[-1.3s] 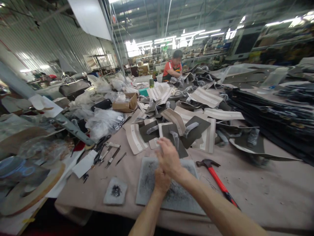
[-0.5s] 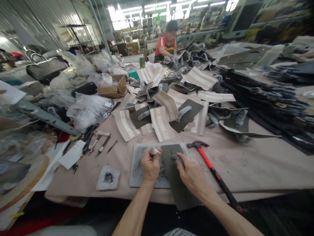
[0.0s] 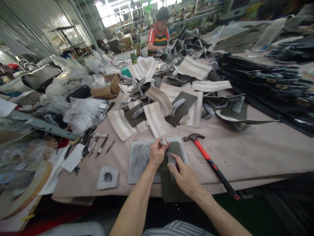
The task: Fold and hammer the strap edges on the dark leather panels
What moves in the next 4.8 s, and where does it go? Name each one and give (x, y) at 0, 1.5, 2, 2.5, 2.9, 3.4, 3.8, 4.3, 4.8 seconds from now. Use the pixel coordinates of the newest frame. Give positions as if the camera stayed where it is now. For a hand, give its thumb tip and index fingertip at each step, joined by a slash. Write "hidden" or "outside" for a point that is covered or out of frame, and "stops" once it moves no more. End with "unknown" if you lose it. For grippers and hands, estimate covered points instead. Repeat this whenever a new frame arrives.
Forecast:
red-handled claw hammer: (208, 159) (216, 111) (200, 150) (212, 158) (212, 158) (212, 158) (207, 152) (208, 157) (253, 105)
small metal punch: (163, 143) (169, 146) (169, 147) (163, 141) (151, 131) (164, 142) (166, 143) (170, 144) (171, 145)
left hand: (168, 144)/(167, 142) (170, 149)/(172, 148) (171, 149)/(173, 148) (167, 142)/(166, 142) (159, 134)/(156, 132) (170, 143)/(168, 141) (171, 144)/(169, 144) (172, 148)/(174, 147) (172, 149)/(174, 148)
right hand: (171, 163)/(172, 155) (224, 142)/(229, 148) (209, 160)/(213, 165) (175, 174)/(168, 170) (174, 159)/(177, 158) (176, 156)/(173, 156) (207, 156)/(212, 154) (203, 154)/(207, 160) (235, 138)/(236, 145)

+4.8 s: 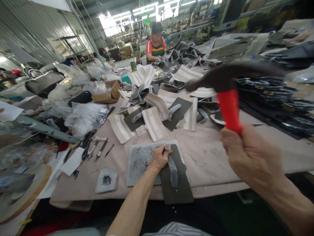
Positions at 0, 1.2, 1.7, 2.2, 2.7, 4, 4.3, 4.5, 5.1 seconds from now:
red-handled claw hammer: (230, 111) (201, 155) (201, 155) (201, 155) (201, 155) (205, 157) (203, 159) (201, 140) (185, 154)
small metal punch: (168, 148) (147, 147) (149, 151) (149, 150) (145, 149) (161, 146) (162, 145) (164, 148) (165, 150)
dark leather panel with strap: (177, 113) (177, 113) (177, 113) (173, 137) (169, 169) (172, 173) stops
left hand: (169, 152)/(171, 151) (152, 147)/(151, 148) (149, 149)/(152, 152) (153, 151)/(153, 150) (150, 149)/(149, 148) (166, 147)/(165, 147) (167, 149)/(166, 148) (167, 150)/(168, 150) (167, 152)/(169, 151)
right hand: (218, 139)/(221, 146) (179, 153)/(176, 150) (143, 132)/(144, 128) unknown

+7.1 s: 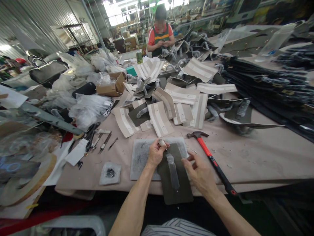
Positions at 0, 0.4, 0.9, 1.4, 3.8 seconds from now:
red-handled claw hammer: (210, 156) (208, 154) (206, 137) (211, 143) (207, 161)
small metal punch: (161, 143) (164, 144) (168, 147) (168, 149) (154, 144)
dark leather panel with strap: (174, 174) (175, 174) (175, 174) (175, 174) (169, 133)
left hand: (166, 145)/(165, 143) (168, 146)/(168, 145) (169, 150)/(172, 149) (169, 151)/(172, 150) (156, 142)/(156, 143)
right hand: (184, 159)/(187, 152) (210, 161)/(213, 159) (204, 153)/(208, 161) (215, 156)/(217, 164) (168, 131)/(167, 129)

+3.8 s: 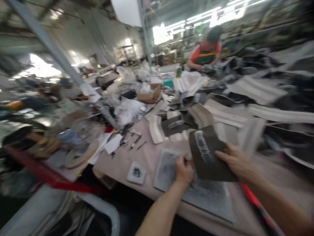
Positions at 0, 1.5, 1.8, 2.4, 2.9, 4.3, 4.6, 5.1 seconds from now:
red-handled claw hammer: (256, 205) (256, 205) (256, 205) (278, 186) hidden (287, 220) (287, 220) (273, 205)
small metal punch: (187, 159) (204, 166) (206, 167) (210, 172) (210, 173) (200, 156) (199, 161) (201, 162)
left hand: (190, 158)/(190, 158) (211, 170)/(208, 169) (211, 173)/(210, 170) (211, 177)/(215, 178) (209, 177)/(214, 178) (209, 159)/(205, 158) (206, 165)/(205, 164) (207, 166)/(206, 165)
right hand: (210, 151)/(207, 148) (208, 205)/(205, 192) (233, 204)/(229, 191) (276, 194)/(273, 205) unknown

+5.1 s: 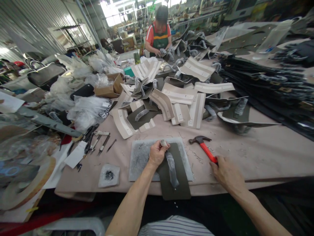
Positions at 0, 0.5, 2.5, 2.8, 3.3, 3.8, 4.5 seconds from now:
red-handled claw hammer: (210, 155) (202, 140) (205, 157) stops
small metal punch: (163, 144) (166, 144) hidden (155, 145) (154, 145) (155, 144) (165, 142)
dark leather panel with strap: (162, 102) (162, 102) (162, 102) (161, 104) (161, 105) (177, 171) (175, 170)
right hand: (212, 161)/(215, 162) (199, 149)/(201, 156) unknown

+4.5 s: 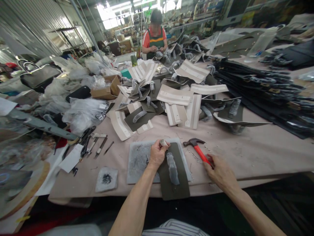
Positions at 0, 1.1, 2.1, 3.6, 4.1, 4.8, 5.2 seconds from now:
red-handled claw hammer: (203, 157) (255, 116) (213, 162) (207, 164) (197, 140) (187, 151) (189, 149)
small metal punch: (163, 143) (168, 146) (152, 136) (165, 145) (164, 146) (165, 148) (165, 149)
left hand: (168, 145)/(168, 144) (169, 149)/(171, 148) (159, 135)/(157, 136) (166, 149)/(168, 148) stops
right hand: (205, 161)/(206, 155) (217, 139)/(217, 145) (174, 166)/(172, 166) (199, 160)/(202, 163) (197, 152)/(202, 160) (191, 155)/(198, 161) (193, 157)/(199, 162)

